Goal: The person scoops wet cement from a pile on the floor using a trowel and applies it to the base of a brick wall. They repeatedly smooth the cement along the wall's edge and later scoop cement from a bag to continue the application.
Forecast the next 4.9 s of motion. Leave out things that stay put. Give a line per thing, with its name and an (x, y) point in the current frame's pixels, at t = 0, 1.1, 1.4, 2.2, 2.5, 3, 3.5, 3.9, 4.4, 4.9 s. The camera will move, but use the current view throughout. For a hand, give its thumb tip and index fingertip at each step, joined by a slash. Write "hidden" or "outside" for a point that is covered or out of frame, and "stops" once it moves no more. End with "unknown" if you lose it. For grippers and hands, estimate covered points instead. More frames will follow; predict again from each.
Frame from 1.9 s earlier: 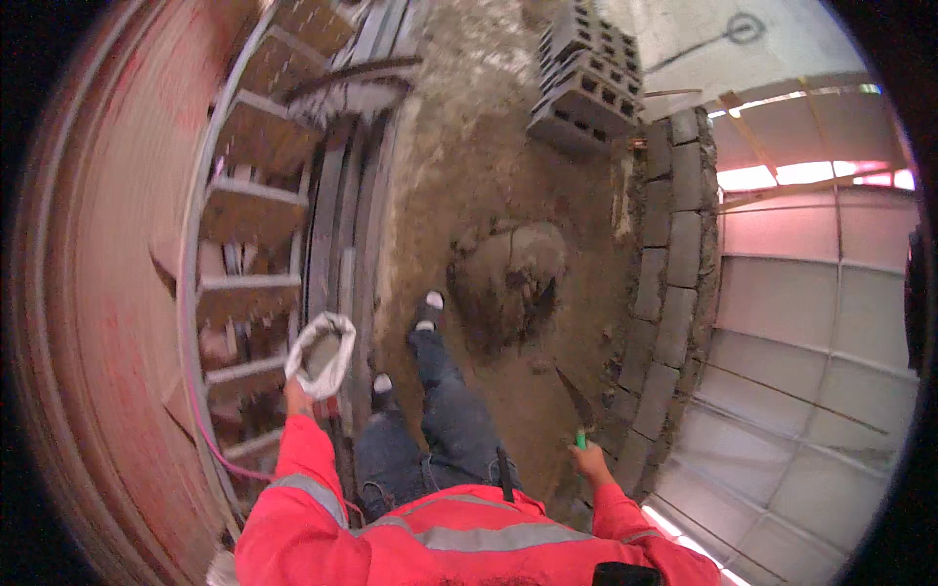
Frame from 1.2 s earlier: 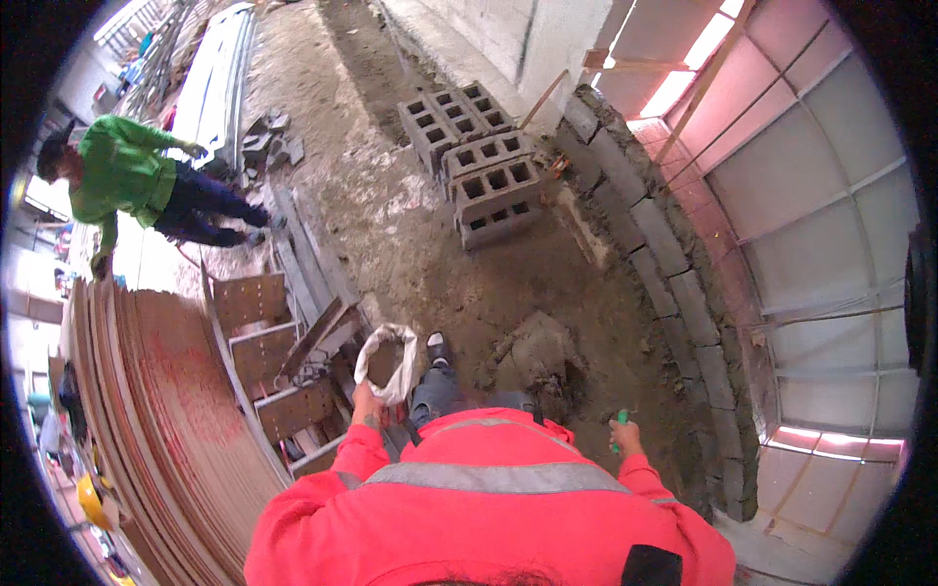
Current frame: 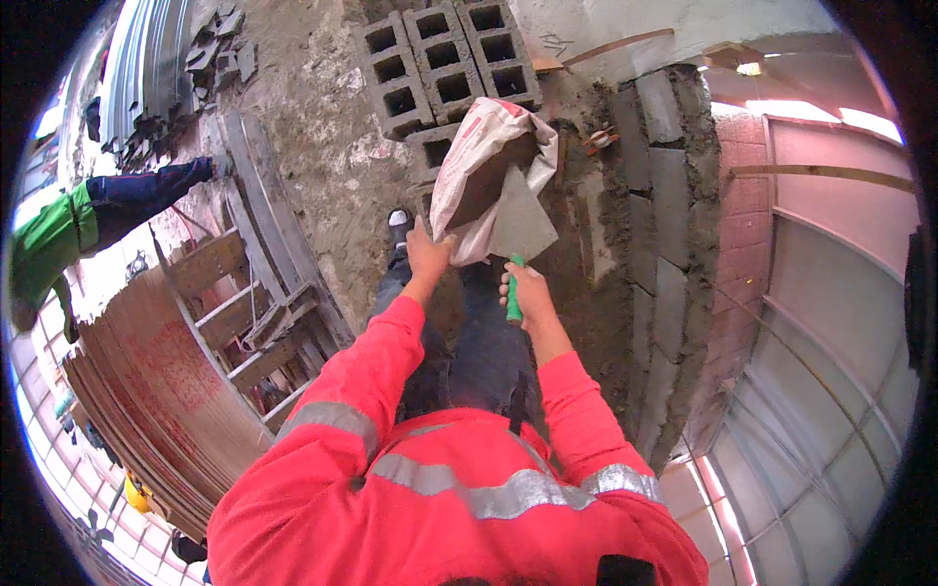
green-handled trowel: (520, 239) (476, 202) (529, 215) (723, 136) (722, 120) (727, 127) (732, 166) (730, 151) (731, 181) (726, 224)
white cement bag with red print: (488, 173) (479, 161) (483, 169) (478, 157) stops
left hand: (456, 236)/(424, 212) (460, 128)/(455, 116) (469, 133)/(459, 115) (377, 381)/(359, 370) (420, 353)/(408, 343) (434, 342)/(425, 336) (436, 334)/(426, 327) (441, 325)/(432, 317) (443, 319)/(434, 313) (448, 311)/(438, 305)
right hand: (513, 262)/(510, 268) (463, 226)/(465, 234) (520, 253)/(527, 263) (723, 154)/(726, 160) (723, 134)/(725, 141) (730, 145)/(732, 152) (733, 191)/(734, 194) (729, 173)/(729, 177) (732, 207)/(732, 210) (723, 251)/(723, 254)

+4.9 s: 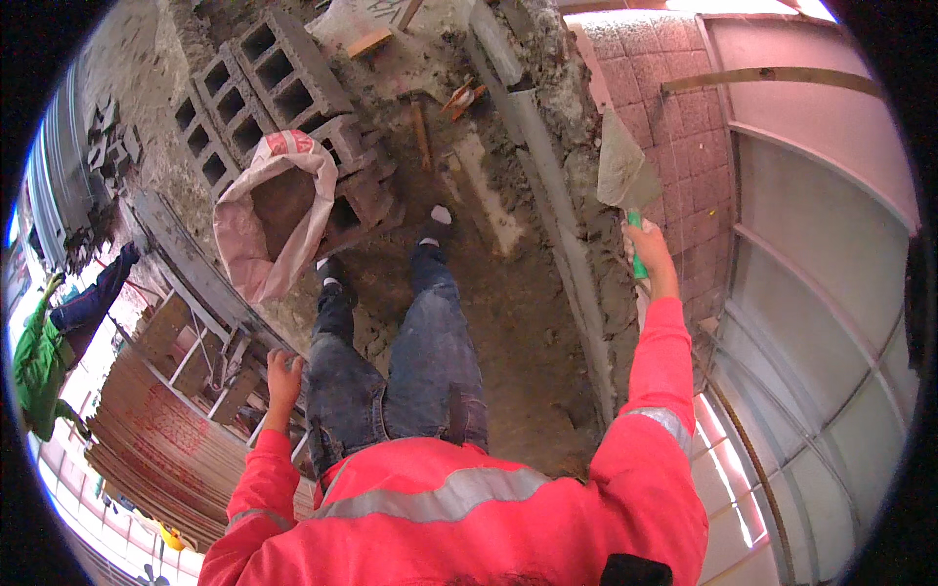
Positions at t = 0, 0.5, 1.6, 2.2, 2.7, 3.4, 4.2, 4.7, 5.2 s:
green-handled trowel: (629, 186) (626, 164) (623, 130) (637, 207) (634, 231) (619, 139) (541, 101) (295, 276) (305, 234)
left hand: (300, 360)/(292, 356) (300, 356)/(293, 352) (300, 350)/(293, 345) (297, 344)/(290, 341) (292, 339)/(284, 334) (293, 341)/(286, 338) (299, 342)/(290, 336) (261, 276)/(242, 270) (270, 285)/(272, 276)
right hand: (627, 226)/(629, 230) (627, 206)/(624, 204) (612, 167)/(614, 167) (624, 244)/(626, 248) (614, 258)/(614, 261) (606, 161)/(606, 169) (514, 144)/(515, 149) (300, 313)/(301, 312) (294, 244)/(308, 246)

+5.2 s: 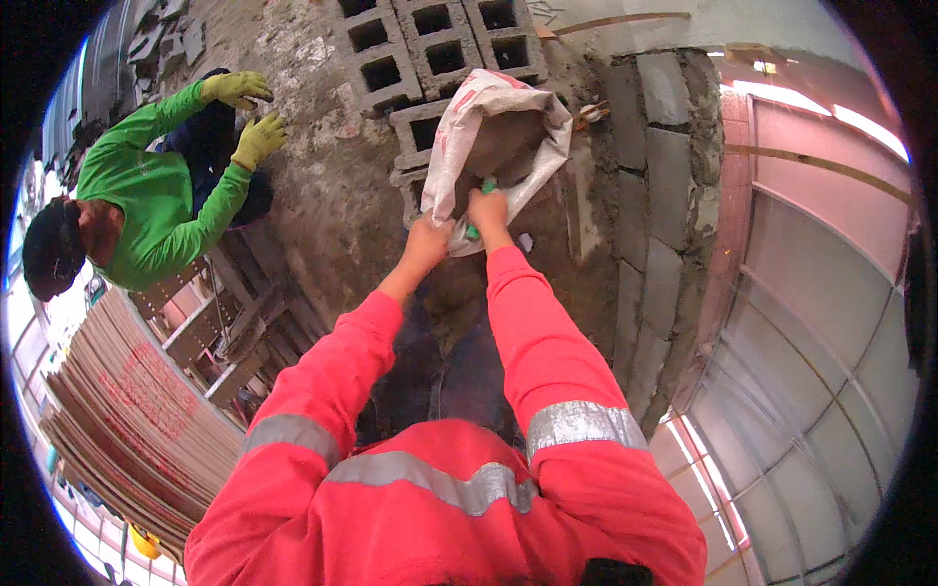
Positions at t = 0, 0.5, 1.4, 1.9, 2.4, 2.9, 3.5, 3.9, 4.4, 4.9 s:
green-handled trowel: (488, 182) (485, 185) (671, 313) (720, 317) (730, 282) (724, 306) (726, 290) (733, 299) (650, 399) (602, 406)
white cement bag with red print: (495, 155) (512, 160) (572, 175) stops
left hand: (451, 223)/(444, 214) (464, 210)/(449, 221) (401, 268)/(382, 262) (476, 288)/(462, 281) (478, 302)/(467, 293) (482, 301)/(472, 292) (495, 291)/(481, 282) (492, 297)/(480, 286) (520, 142)/(506, 122) (537, 143)/(533, 117)
right hand: (474, 189)/(481, 197) (473, 208)/(473, 217) (660, 346)/(656, 343) (711, 339)/(707, 337) (723, 301)/(721, 303) (715, 331)/(718, 327) (715, 312)/(718, 306) (722, 322)/(722, 318) (632, 408)/(630, 410) (579, 420)/(579, 418)

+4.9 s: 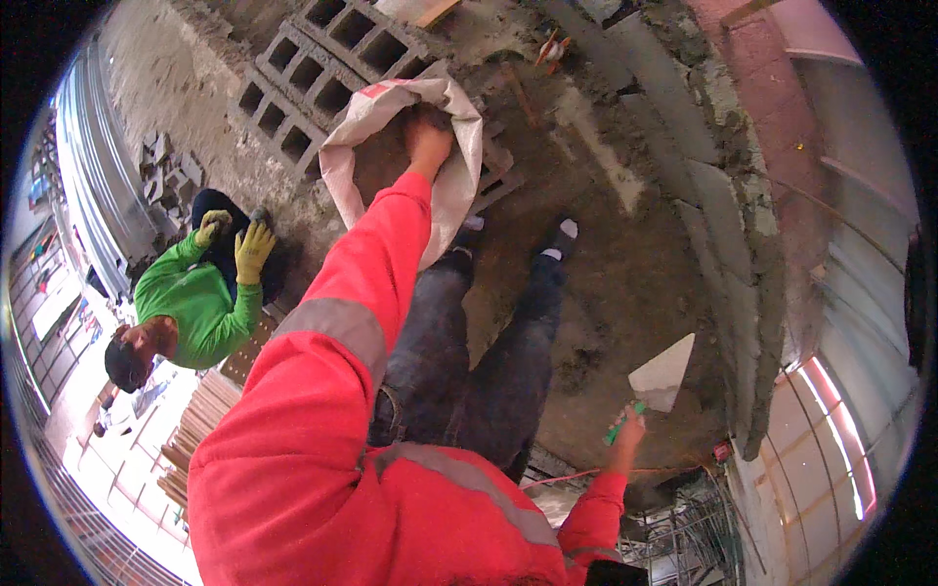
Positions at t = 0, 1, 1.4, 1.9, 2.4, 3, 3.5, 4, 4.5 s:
green-handled trowel: (657, 384) (629, 382) (628, 393) (623, 404) (609, 399) (565, 420) (585, 410) (585, 412) (598, 411)
left hand: (447, 123)/(426, 101) (530, 102)/(534, 107) (748, 202)/(742, 198) (759, 237)/(774, 245) (758, 211)/(763, 209) (763, 282)/(764, 275) (764, 264)/(770, 256) (758, 264)/(759, 259) (749, 317)/(759, 306)
right hand: (629, 407)/(630, 405) (602, 402)/(602, 398) (605, 410)/(604, 405) (603, 419)/(601, 415) (588, 414)/(587, 408) (546, 431)/(543, 428) (567, 422)/(565, 418) (565, 424)/(563, 423) (577, 424)/(574, 424)

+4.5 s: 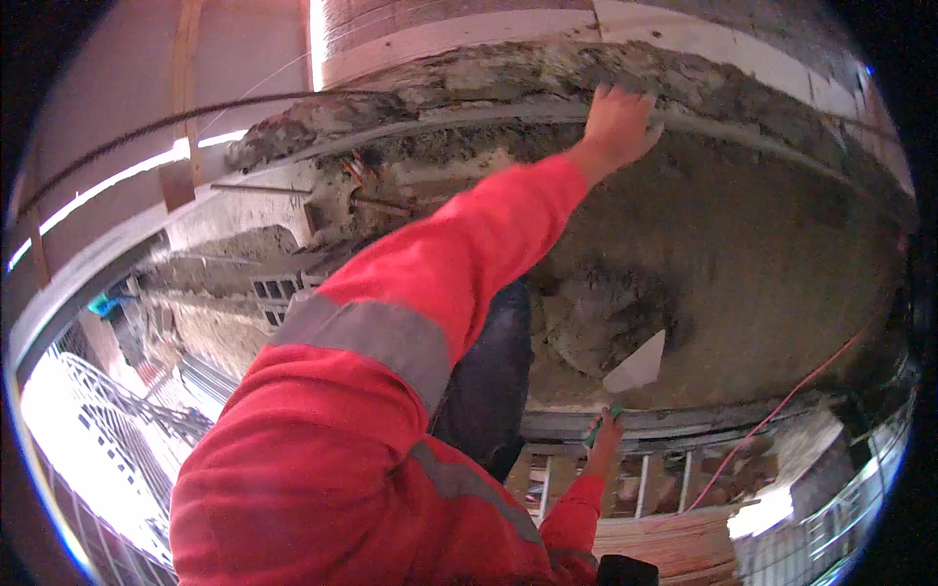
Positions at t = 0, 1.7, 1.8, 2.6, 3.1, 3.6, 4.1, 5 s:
green-handled trowel: (632, 377) (542, 364) (539, 360) (658, 396) (639, 453) (670, 445) (705, 438) (802, 410)
left hand: (643, 125)/(637, 97) (357, 308)/(360, 305) (339, 326)/(341, 320) (393, 155)/(414, 145) (682, 47)/(679, 45) (732, 54)/(727, 50) (729, 109)/(725, 94) (793, 108)/(789, 107)
right hand: (604, 407)/(606, 407) (538, 410)/(543, 408) (536, 408)/(541, 408) (621, 418)/(620, 419) (611, 465)/(611, 462) (647, 467)/(641, 468) (689, 453)/(684, 454) (793, 424)/(790, 427)

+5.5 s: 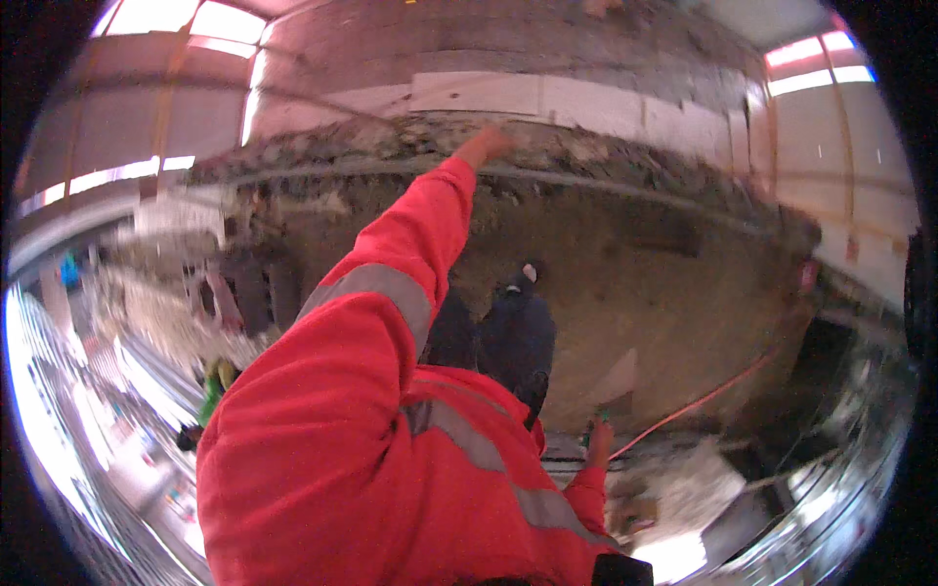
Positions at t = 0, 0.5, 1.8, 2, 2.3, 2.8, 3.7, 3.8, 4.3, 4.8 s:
green-handled trowel: (613, 396) (608, 277) (334, 174) (300, 165) (301, 260) (300, 291) (302, 312) (312, 321) (313, 346) (352, 373)
left hand: (503, 141)/(500, 130) (343, 369)/(344, 368) (200, 302)/(202, 305) (202, 305)/(202, 308) (214, 278)/(212, 284) (225, 284)/(218, 285) (234, 270)/(236, 270) (228, 273)/(230, 271) (192, 279)/(192, 280) (197, 212)/(198, 204)
right hand: (592, 410)/(588, 415) (639, 295)/(644, 306) (290, 180)/(300, 177) (304, 190)/(314, 185) (290, 283)/(303, 288) (282, 317)/(289, 325) (290, 351)/(297, 352) (300, 361)/(307, 362) (307, 371)/(308, 385) (342, 385)/(339, 396)

